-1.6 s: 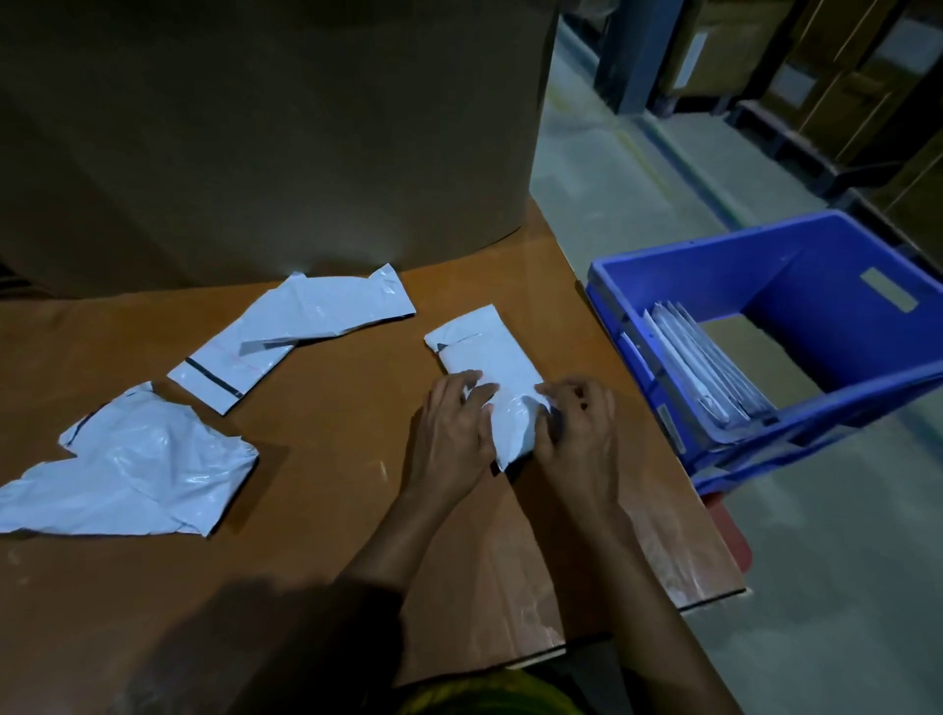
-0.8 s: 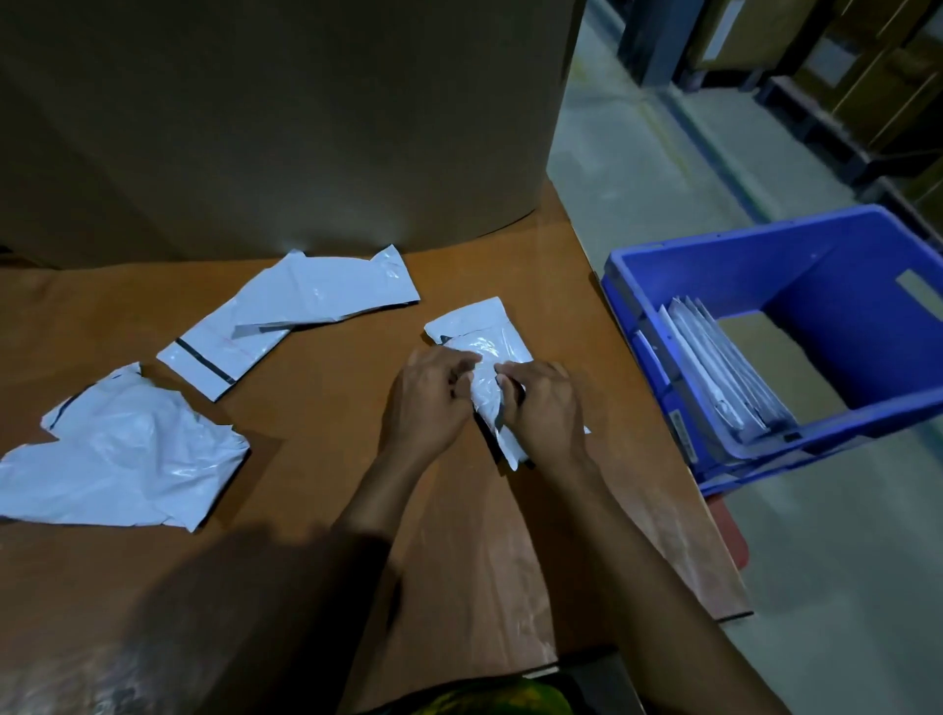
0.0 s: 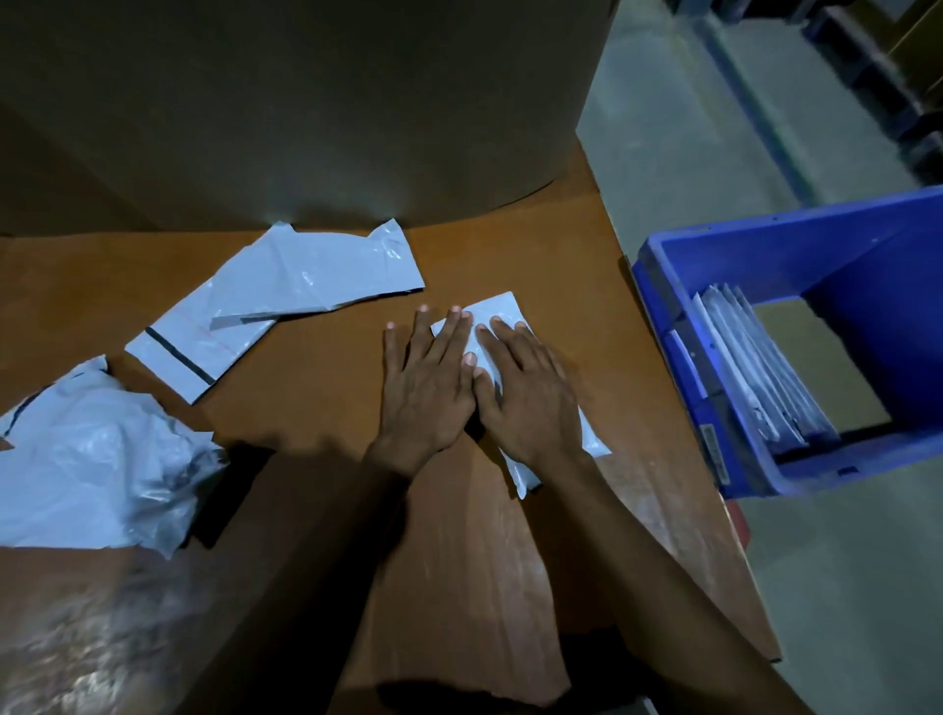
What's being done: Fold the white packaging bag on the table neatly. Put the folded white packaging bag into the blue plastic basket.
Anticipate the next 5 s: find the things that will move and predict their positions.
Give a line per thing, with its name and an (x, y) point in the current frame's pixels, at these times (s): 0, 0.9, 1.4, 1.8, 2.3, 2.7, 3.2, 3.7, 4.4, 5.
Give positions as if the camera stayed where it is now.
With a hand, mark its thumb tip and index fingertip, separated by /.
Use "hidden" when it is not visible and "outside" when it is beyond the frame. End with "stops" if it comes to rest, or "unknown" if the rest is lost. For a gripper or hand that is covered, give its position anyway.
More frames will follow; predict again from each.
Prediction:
white packaging bag: (498, 361) (525, 402) (529, 403) (544, 393) (745, 313) (878, 310) (776, 359) (752, 364) hidden hidden
left hand: (471, 356)/(463, 314) (521, 378)/(530, 337) (498, 376)/(514, 343) (475, 387)/(510, 367) (691, 283)/(744, 224) (777, 335)/(801, 297) (776, 358)/(754, 317) (773, 365)/(758, 327) (754, 325)/(751, 292) (308, 331)/(298, 271)
right hand: (486, 367)/(490, 329) (517, 447)/(550, 393) (527, 469)/(549, 421) (567, 456)/(590, 410) (764, 359)/(795, 333) (922, 341)/outside (777, 350)/(785, 342) (750, 328)/(730, 365) (808, 313)/(807, 301) (369, 291)/(366, 261)

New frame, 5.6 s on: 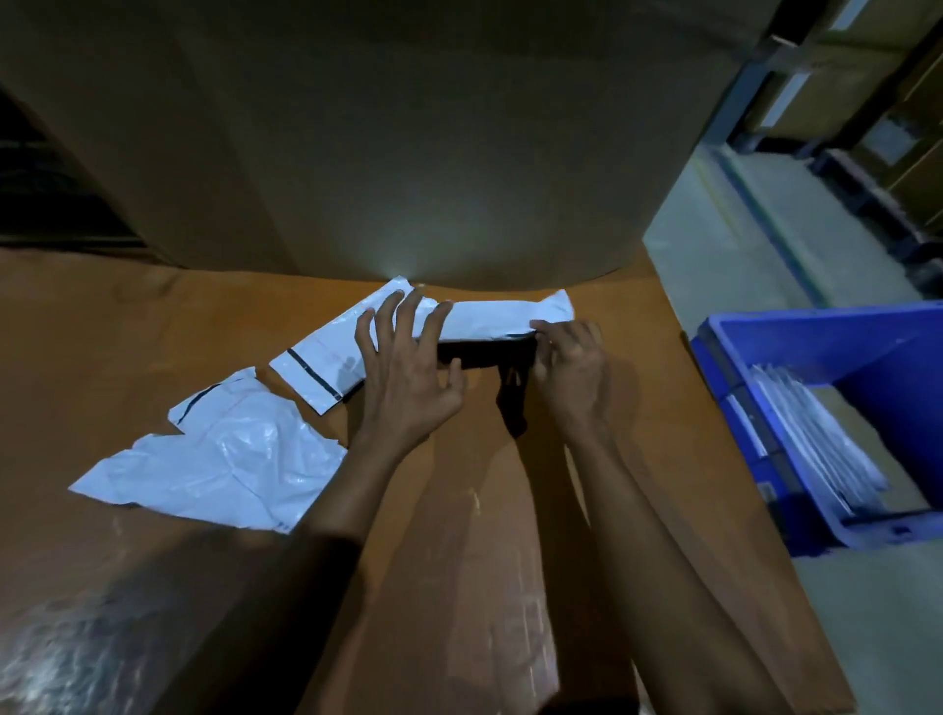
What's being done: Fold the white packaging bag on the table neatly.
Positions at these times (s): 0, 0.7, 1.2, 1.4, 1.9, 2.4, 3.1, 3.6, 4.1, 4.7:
white packaging bag with black stripe: (479, 320) (538, 409) (543, 385) (546, 397) (547, 400) (544, 406) (560, 426) (556, 439) (549, 429) (560, 430)
left hand: (458, 358)/(442, 303) (488, 422)/(489, 392) (469, 407)/(473, 376) (495, 424)/(509, 396) (543, 396)/(556, 364) (540, 396)/(555, 364) (549, 434)/(542, 390) (545, 434)/(543, 390) (506, 440)/(492, 395) (524, 484)/(542, 458)
right hand: (552, 341)/(541, 326) (543, 405)/(563, 402) (529, 437)/(515, 403) (556, 460)/(533, 425) (552, 428)/(569, 396) (545, 434)/(561, 400) (568, 433)/(585, 396) (569, 428)/(588, 395) (554, 436)/(566, 400) (585, 477)/(586, 462)

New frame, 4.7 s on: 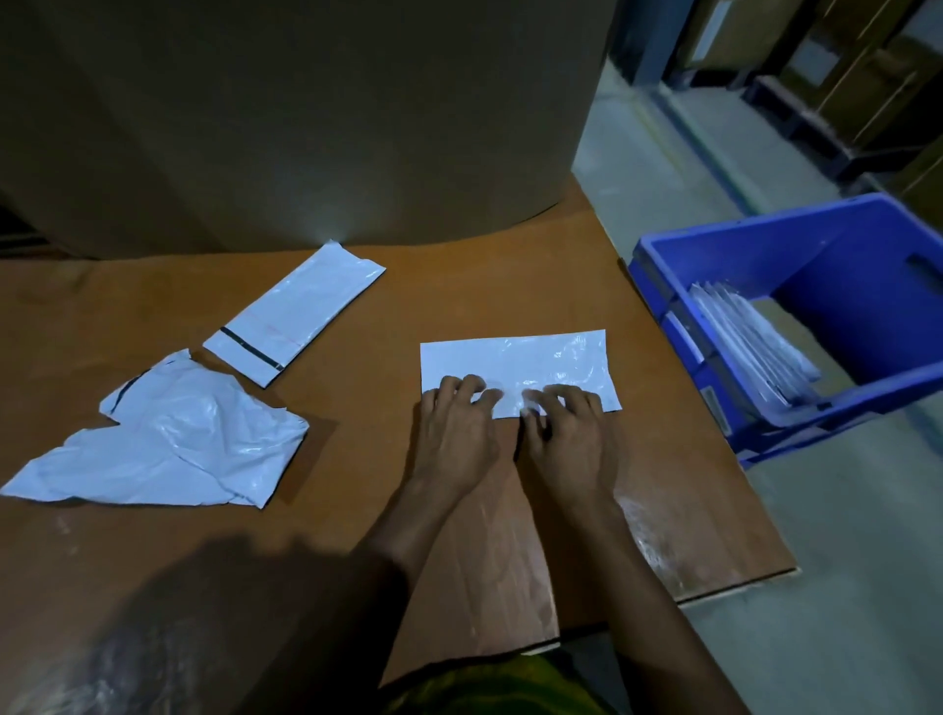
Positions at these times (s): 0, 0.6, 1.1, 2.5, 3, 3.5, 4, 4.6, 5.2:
white packaging bag with black stripe: (516, 373) (520, 374) (516, 375) (535, 346) (516, 382) (508, 380) (518, 379) (511, 383) (507, 379)
left hand: (479, 424)/(494, 397) (520, 370)/(521, 347) (526, 378)/(520, 336) (491, 314)/(486, 305) (504, 403)/(490, 375) (505, 394)/(493, 346) (461, 383)/(454, 343) (458, 384)/(448, 345) (497, 430)/(488, 412)
right hand: (537, 407)/(536, 393) (551, 370)/(551, 355) (540, 372)/(553, 336) (578, 316)/(580, 306) (561, 391)/(565, 381) (524, 387)/(535, 349) (482, 386)/(482, 352) (578, 378)/(593, 342) (577, 420)/(573, 419)

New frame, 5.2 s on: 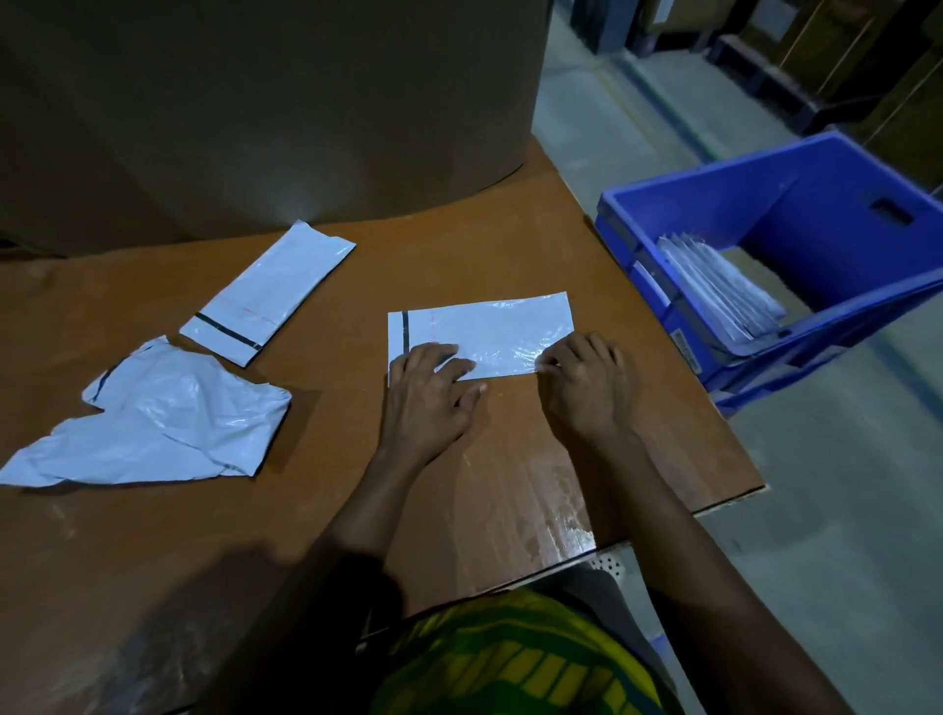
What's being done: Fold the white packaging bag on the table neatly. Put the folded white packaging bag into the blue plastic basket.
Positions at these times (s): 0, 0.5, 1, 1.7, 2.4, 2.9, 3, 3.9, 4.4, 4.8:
white packaging bag with black stripe: (483, 338) (488, 339) (492, 342) (705, 199) (756, 242) (724, 301) (721, 303) (775, 257) hidden hidden
white packaging bag with black stripe: (270, 290) (270, 290) (270, 290) (270, 290) (270, 290) (270, 290) (270, 290) (270, 290) (270, 290) (287, 305)
left hand: (477, 386)/(468, 370) (433, 367)/(448, 362) (432, 360)/(442, 346) (587, 257)/(601, 225) (727, 250)/(733, 232) (727, 266)/(734, 244) (721, 271)/(726, 252) (687, 250)/(691, 229) (433, 292)/(441, 271) (284, 336)/(268, 311)
right hand: (553, 370)/(549, 369) (494, 380)/(496, 348) (498, 369)/(500, 345) (756, 222)/(758, 213) (784, 248)/(787, 246) (709, 259)/(696, 277) (707, 257)/(693, 279) (788, 191)/(779, 195) (508, 260)/(492, 252) (333, 279)/(308, 264)

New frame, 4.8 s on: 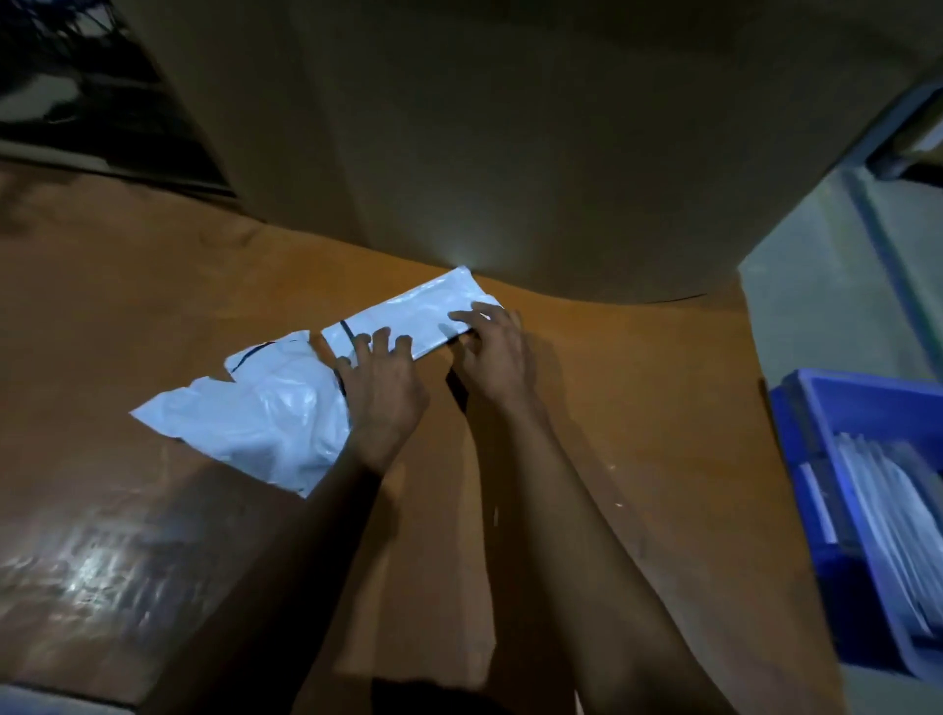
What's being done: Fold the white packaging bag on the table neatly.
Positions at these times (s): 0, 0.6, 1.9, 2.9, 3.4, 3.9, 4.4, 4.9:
white packaging bag with black stripe: (414, 318) (535, 330) (587, 442) (595, 450) (591, 446) (579, 452) (585, 437) (580, 433)
left hand: (403, 378)/(400, 346) (491, 384)/(513, 367) (622, 489)/(610, 431) (566, 483)/(557, 432) (619, 487)/(621, 439) (632, 495)/(632, 449) (640, 497)/(633, 475) (592, 514)/(607, 498)
right hand: (470, 341)/(454, 317) (605, 384)/(602, 372) (644, 494)/(666, 455) (588, 489)/(583, 444) (666, 490)/(677, 448) (660, 493)/(665, 452) (681, 500)/(677, 481) (660, 552)/(659, 525)

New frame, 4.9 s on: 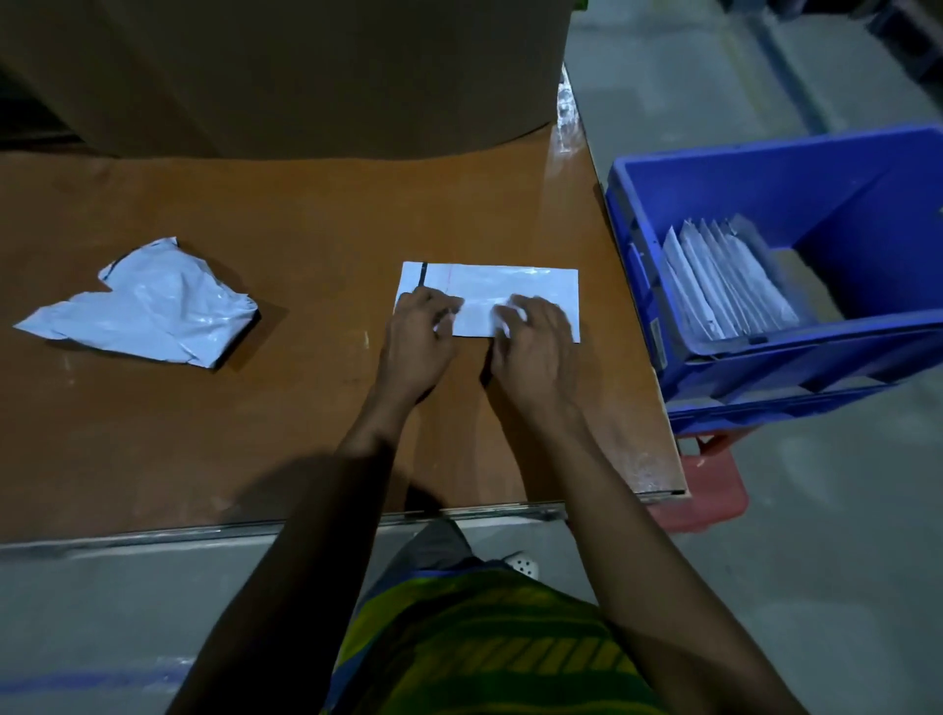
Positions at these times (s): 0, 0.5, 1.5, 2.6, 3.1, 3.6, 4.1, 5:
left hand: (442, 315)/(457, 302) (427, 297)/(438, 293) (451, 319)/(464, 308) (438, 286)/(436, 257) (431, 293)/(431, 259) (461, 342)/(464, 322) (440, 238)/(448, 222) (459, 329)/(481, 308)
right hand: (508, 333)/(507, 315) (465, 300)/(465, 294) (505, 322)/(503, 307) (485, 285)/(496, 258) (456, 297)/(467, 264) (524, 325)/(526, 324) (544, 223)/(544, 229) (521, 326)/(524, 313)

